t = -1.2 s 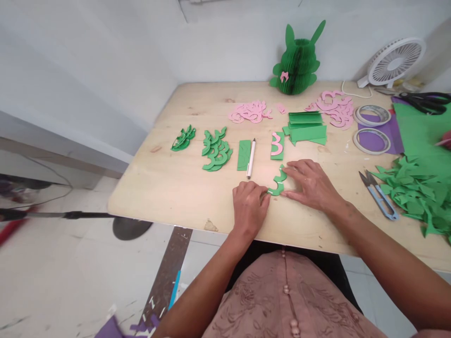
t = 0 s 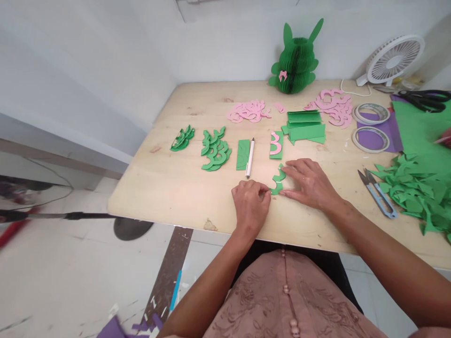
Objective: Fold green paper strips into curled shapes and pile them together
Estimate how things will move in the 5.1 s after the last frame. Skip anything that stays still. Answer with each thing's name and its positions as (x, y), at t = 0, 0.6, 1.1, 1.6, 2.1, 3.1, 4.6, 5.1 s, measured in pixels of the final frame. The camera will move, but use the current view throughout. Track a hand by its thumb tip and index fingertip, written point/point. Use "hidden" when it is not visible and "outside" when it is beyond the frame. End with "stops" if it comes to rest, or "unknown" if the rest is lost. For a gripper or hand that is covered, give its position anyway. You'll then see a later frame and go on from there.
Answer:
left hand: (266, 192)/(268, 194) (265, 192)/(268, 191) (270, 206)/(274, 196) (271, 208)/(273, 196) (275, 212)/(279, 197) (275, 187)/(275, 180) (278, 192)/(283, 182) (279, 194)/(283, 184)
right hand: (282, 193)/(280, 171) (281, 193)/(280, 171) (282, 193)/(281, 171) (283, 187)/(281, 171) (282, 188)/(281, 171) (284, 185)/(281, 171) (291, 176)/(286, 169) (284, 170)/(285, 170)

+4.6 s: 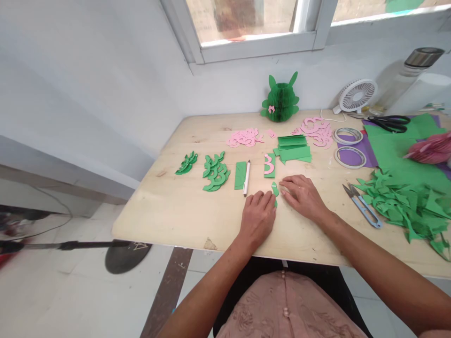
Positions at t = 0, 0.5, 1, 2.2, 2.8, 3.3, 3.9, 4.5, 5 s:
green 3-shaped layered paper cutout: (275, 192) (275, 191) (275, 191) (279, 220) (274, 226) (276, 229) (274, 236) (275, 248) (285, 257)
left hand: (273, 208)/(277, 198) (274, 209)/(277, 200) (275, 209)/(278, 201) (277, 226)/(280, 222) (270, 232)/(275, 230) (271, 237)/(277, 238) (270, 236)/(275, 229) (275, 234)/(274, 233) (283, 243)/(278, 241)
right hand: (283, 192)/(278, 186) (277, 187)/(278, 187) (277, 187)/(275, 183) (281, 217)/(281, 215) (278, 224)/(277, 221) (278, 225)/(277, 222) (275, 233)/(274, 233) (279, 230)/(275, 238) (281, 235)/(277, 240)

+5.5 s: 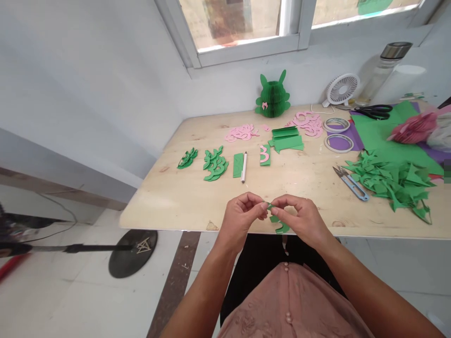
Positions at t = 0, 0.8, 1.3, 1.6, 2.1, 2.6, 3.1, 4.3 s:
green 3-shaped layered paper cutout: (277, 219) (282, 227) (280, 226) (280, 226) (279, 225) (279, 224) (274, 209) (276, 202)

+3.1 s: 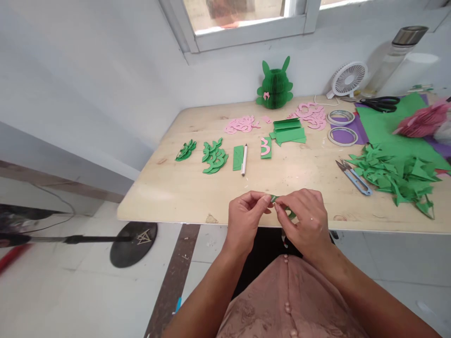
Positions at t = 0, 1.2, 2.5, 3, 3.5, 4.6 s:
green 3-shaped layered paper cutout: (276, 203) (278, 195) (277, 200) (276, 198) (277, 197) (268, 195)
left hand: (273, 197)/(272, 201) (272, 200)/(275, 204) (265, 193)/(265, 196) (263, 196)/(263, 188) (266, 195)/(264, 187) (268, 194)/(262, 193)
right hand: (279, 205)/(278, 210) (276, 202)/(276, 207) (282, 197)/(276, 198) (282, 195)/(278, 202) (283, 195)/(278, 202) (275, 206)/(271, 205)

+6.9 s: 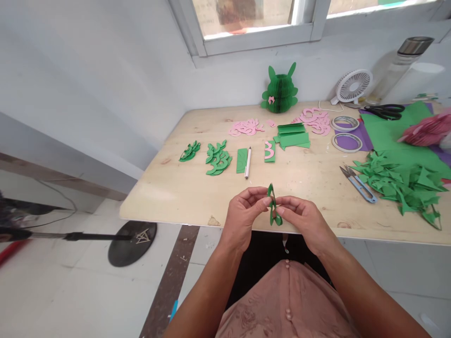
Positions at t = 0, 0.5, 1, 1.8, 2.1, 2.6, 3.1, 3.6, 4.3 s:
left hand: (272, 199)/(268, 192) (270, 198)/(266, 191) (272, 199)/(267, 190) (273, 197)/(268, 188) (271, 194)/(267, 185) (270, 194)/(266, 184) (270, 194)/(269, 185) (279, 200)/(278, 189) (282, 198)/(281, 199)
right hand: (275, 209)/(272, 203) (280, 206)/(275, 203) (278, 211)/(277, 204) (283, 205)/(284, 208) (286, 202)/(287, 204) (292, 199)/(291, 199) (288, 201)/(288, 203) (285, 203)/(286, 202) (279, 204)/(276, 201)

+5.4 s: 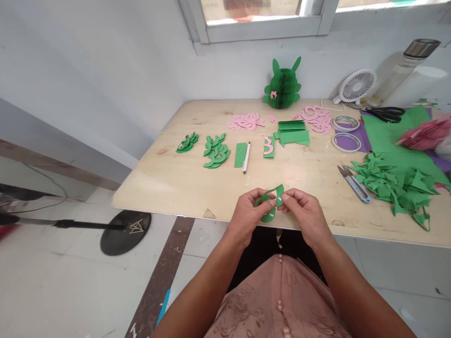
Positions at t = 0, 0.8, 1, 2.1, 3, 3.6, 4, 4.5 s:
green 3-shaped layered paper cutout: (271, 200) (267, 201) (266, 202) (268, 200) (262, 198) stops
left hand: (280, 202)/(275, 200) (275, 203)/(265, 208) (274, 203)/(265, 207) (272, 202)/(268, 199) (274, 199)/(262, 191) stops

